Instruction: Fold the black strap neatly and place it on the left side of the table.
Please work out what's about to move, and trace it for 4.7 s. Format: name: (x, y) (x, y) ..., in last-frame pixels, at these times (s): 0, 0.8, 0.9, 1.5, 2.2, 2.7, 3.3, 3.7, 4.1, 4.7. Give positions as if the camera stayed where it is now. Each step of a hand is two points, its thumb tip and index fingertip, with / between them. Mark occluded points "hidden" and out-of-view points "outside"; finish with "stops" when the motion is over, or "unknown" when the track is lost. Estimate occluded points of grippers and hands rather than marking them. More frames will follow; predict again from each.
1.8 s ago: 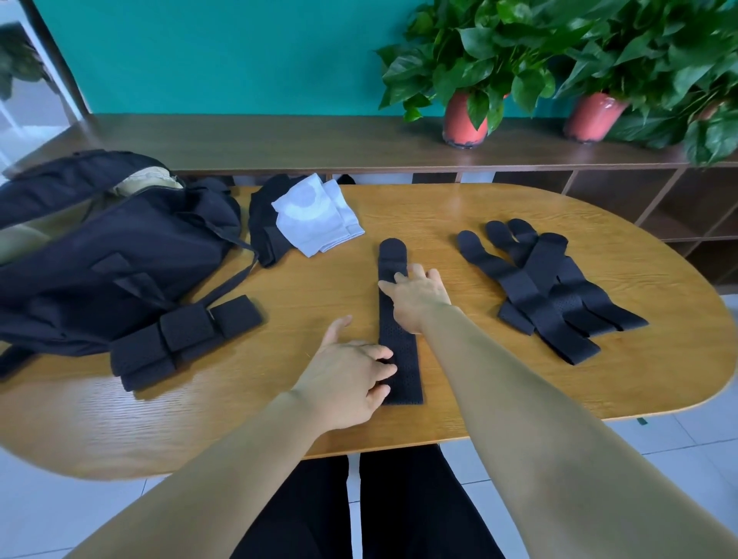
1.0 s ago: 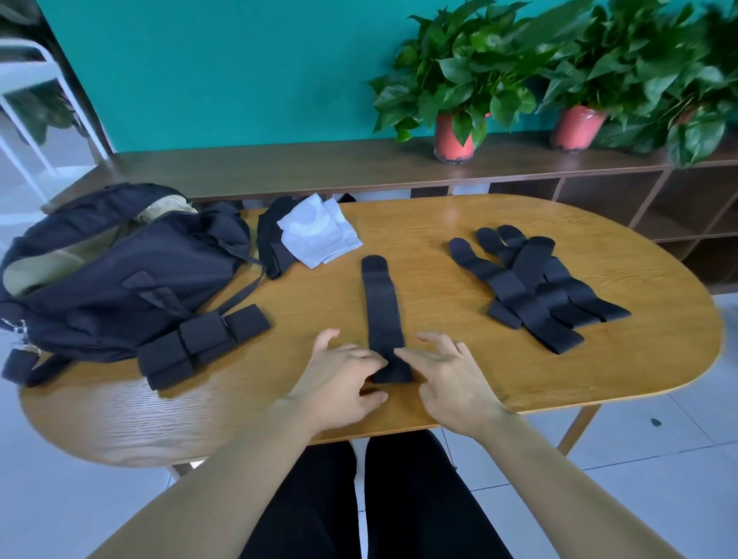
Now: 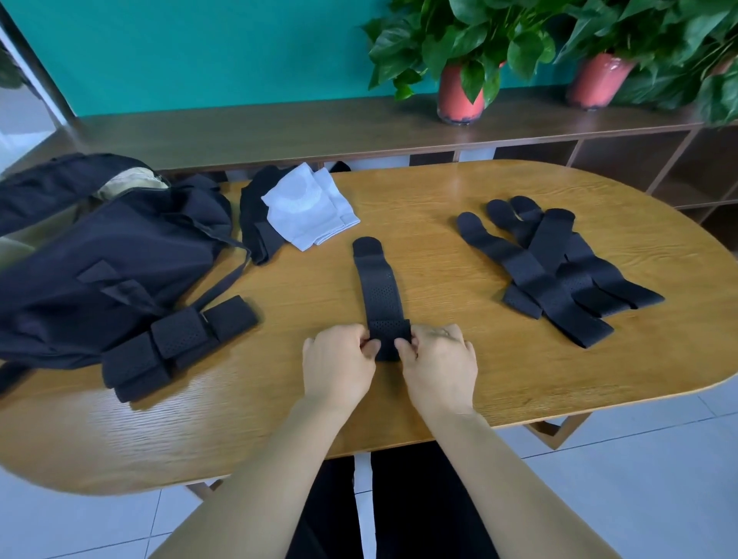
black strap: (382, 303) (383, 299) (384, 304) (378, 295) (376, 294) (378, 289) (366, 308) (368, 306) stops
left hand: (375, 336)/(368, 353) (389, 340)/(395, 318) (391, 355)/(395, 323) (374, 326)/(368, 339) (371, 316)/(365, 334) (377, 323)/(380, 310) (367, 341)/(363, 312) (348, 318)/(348, 336) (351, 310)/(346, 318) (353, 311)/(358, 297)
right hand: (399, 344)/(412, 355) (397, 335)/(410, 323) (401, 351)/(399, 332) (405, 333)/(406, 330) (402, 338)/(401, 335) (410, 346)/(401, 340) (395, 344)/(385, 324) (387, 312)/(388, 322) (387, 307)/(390, 318) (389, 335)/(388, 323)

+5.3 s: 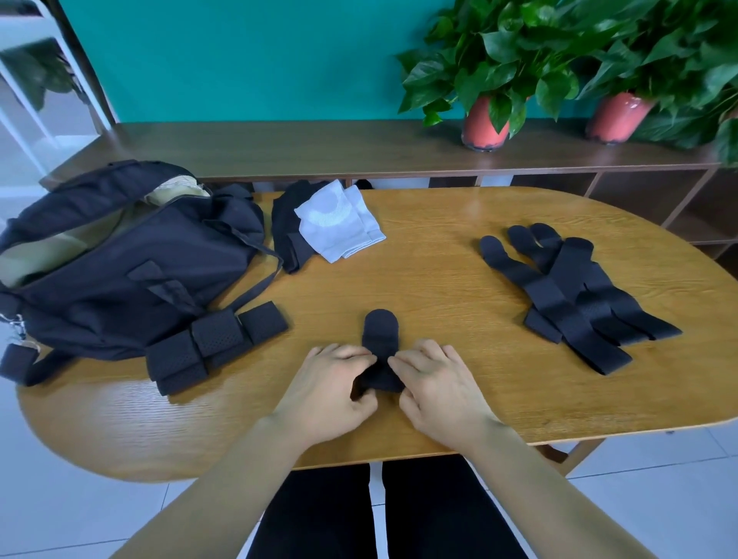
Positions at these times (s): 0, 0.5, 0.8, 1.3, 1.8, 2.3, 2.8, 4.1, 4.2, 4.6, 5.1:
black strap: (381, 350) (375, 336) (375, 336) (374, 337) (378, 336) (374, 336) (299, 302) (244, 312) (242, 312) (247, 305) (255, 309)
left hand: (376, 386)/(382, 350) (366, 337)/(356, 352) (368, 334)/(356, 349) (370, 334)/(360, 341) (352, 339)/(354, 313) (356, 347)/(371, 324) (279, 327)/(286, 300) (229, 374)/(222, 332) (230, 374)/(222, 333) (240, 364)/(228, 322) (382, 326)/(374, 294)
right hand: (407, 386)/(399, 375) (390, 354)/(396, 360) (396, 344)/(395, 354) (395, 367)/(388, 344) (397, 332)/(398, 308) (391, 338)/(384, 319) (319, 302)/(309, 278) (273, 366)/(257, 339) (273, 361)/(257, 341) (282, 351)/(261, 321) (431, 357)/(421, 318)

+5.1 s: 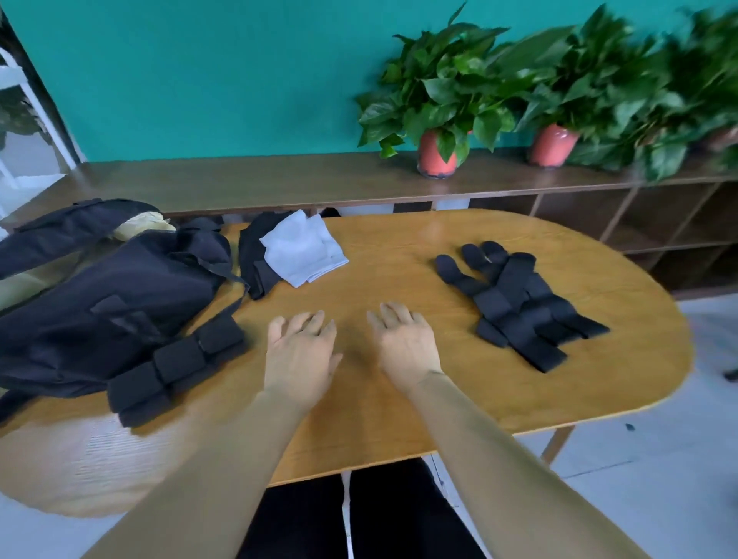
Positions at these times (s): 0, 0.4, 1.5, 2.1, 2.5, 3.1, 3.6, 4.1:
black strap: (499, 309) (486, 301) (391, 322) (386, 331) (383, 336) (382, 338) (375, 335) (372, 327)
left hand: (343, 342)/(335, 313) (453, 336)/(450, 308) (351, 353)/(345, 338) (383, 384)/(392, 366) (383, 385)/(390, 366) (385, 390)/(388, 374) (383, 417)/(389, 365) (368, 363)/(363, 345)
right hand: (393, 369)/(382, 333) (505, 351)/(508, 328) (388, 346)/(419, 318) (399, 372)/(392, 381) (394, 345)/(383, 333) (402, 325)/(384, 299) (425, 404)/(393, 361) (395, 364)/(398, 358)

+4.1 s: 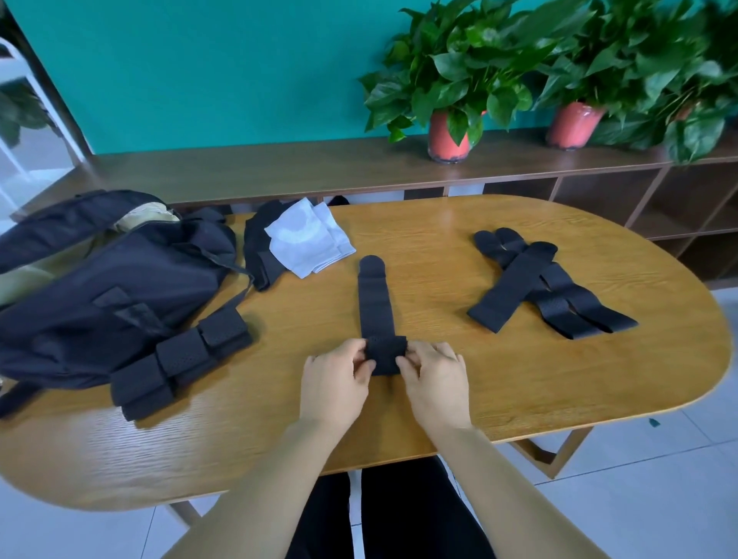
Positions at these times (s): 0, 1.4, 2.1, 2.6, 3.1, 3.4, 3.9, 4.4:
black strap: (378, 319) (379, 335) (368, 316) (373, 315) (373, 323) (368, 332) stops
left hand: (372, 357)/(368, 339) (361, 393)/(376, 354) (360, 343)/(355, 352) (362, 342)/(365, 310) (362, 357)/(368, 334) (358, 345)/(358, 342) (359, 348)/(352, 308) (362, 367)/(357, 326)
right hand: (402, 359)/(405, 352) (393, 393)/(387, 370) (391, 368)/(391, 362) (392, 370)/(393, 353) (391, 367)/(381, 344) (390, 342)/(393, 327) (383, 361)/(384, 346) (387, 370)/(382, 352)

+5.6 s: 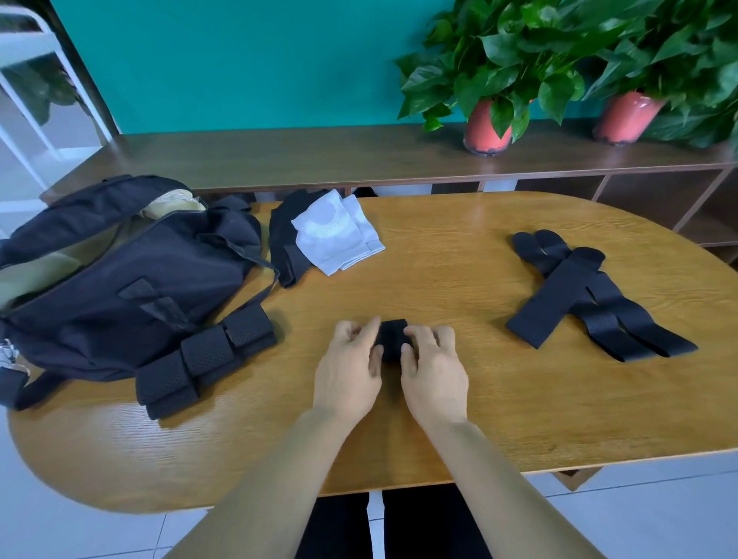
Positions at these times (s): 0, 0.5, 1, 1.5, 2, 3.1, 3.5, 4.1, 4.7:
black strap: (392, 339) (387, 338) (265, 376) (257, 396) (234, 399) stops
black strap: (556, 296) (556, 296) (556, 296) (556, 296) (556, 296) (492, 320) (479, 332) (453, 334) (423, 346)
left hand: (378, 344)/(377, 317) (370, 354)/(379, 326) (250, 427)/(265, 406) (228, 418)/(243, 416) (399, 362)/(406, 366) (469, 408)/(469, 366) (468, 375)/(476, 351) (434, 417)/(448, 409) (429, 446)/(426, 429)
right hand: (408, 342)/(408, 328) (406, 363)/(396, 344) (286, 399)/(271, 384) (292, 388)/(264, 370) (481, 346)/(464, 321) (582, 345)/(597, 324) (539, 342)/(543, 313) (467, 360)/(449, 343) (436, 335)/(412, 312)

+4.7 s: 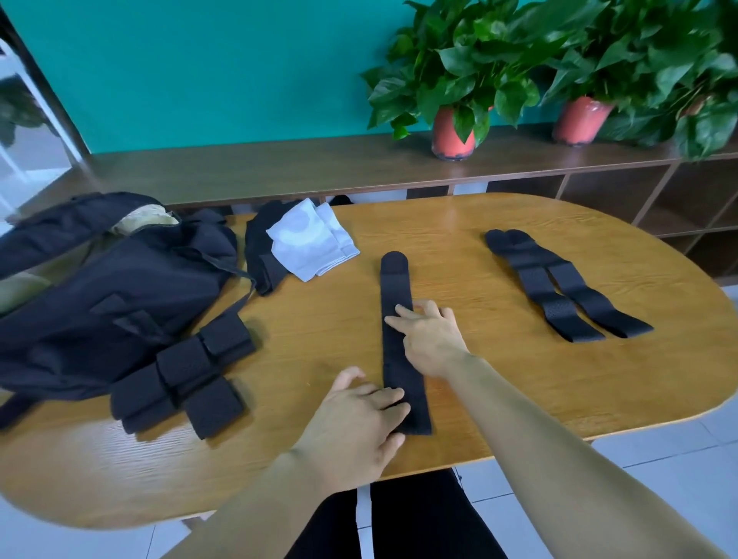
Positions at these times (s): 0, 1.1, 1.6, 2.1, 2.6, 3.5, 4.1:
black strap: (399, 343) (407, 333) (412, 331) (406, 333) (394, 330) (394, 326) (394, 341)
left hand: (405, 437)/(404, 422) (400, 365)/(386, 375) (406, 357)/(395, 338) (418, 385)/(415, 353) (393, 373)/(389, 350) (407, 361)/(404, 336) (396, 383)/(392, 353)
right hand: (410, 331)/(387, 311) (425, 367)/(425, 364) (431, 370)/(432, 346) (426, 386)/(423, 376) (418, 368)/(418, 351) (419, 361)/(423, 342) (422, 377)/(412, 354)

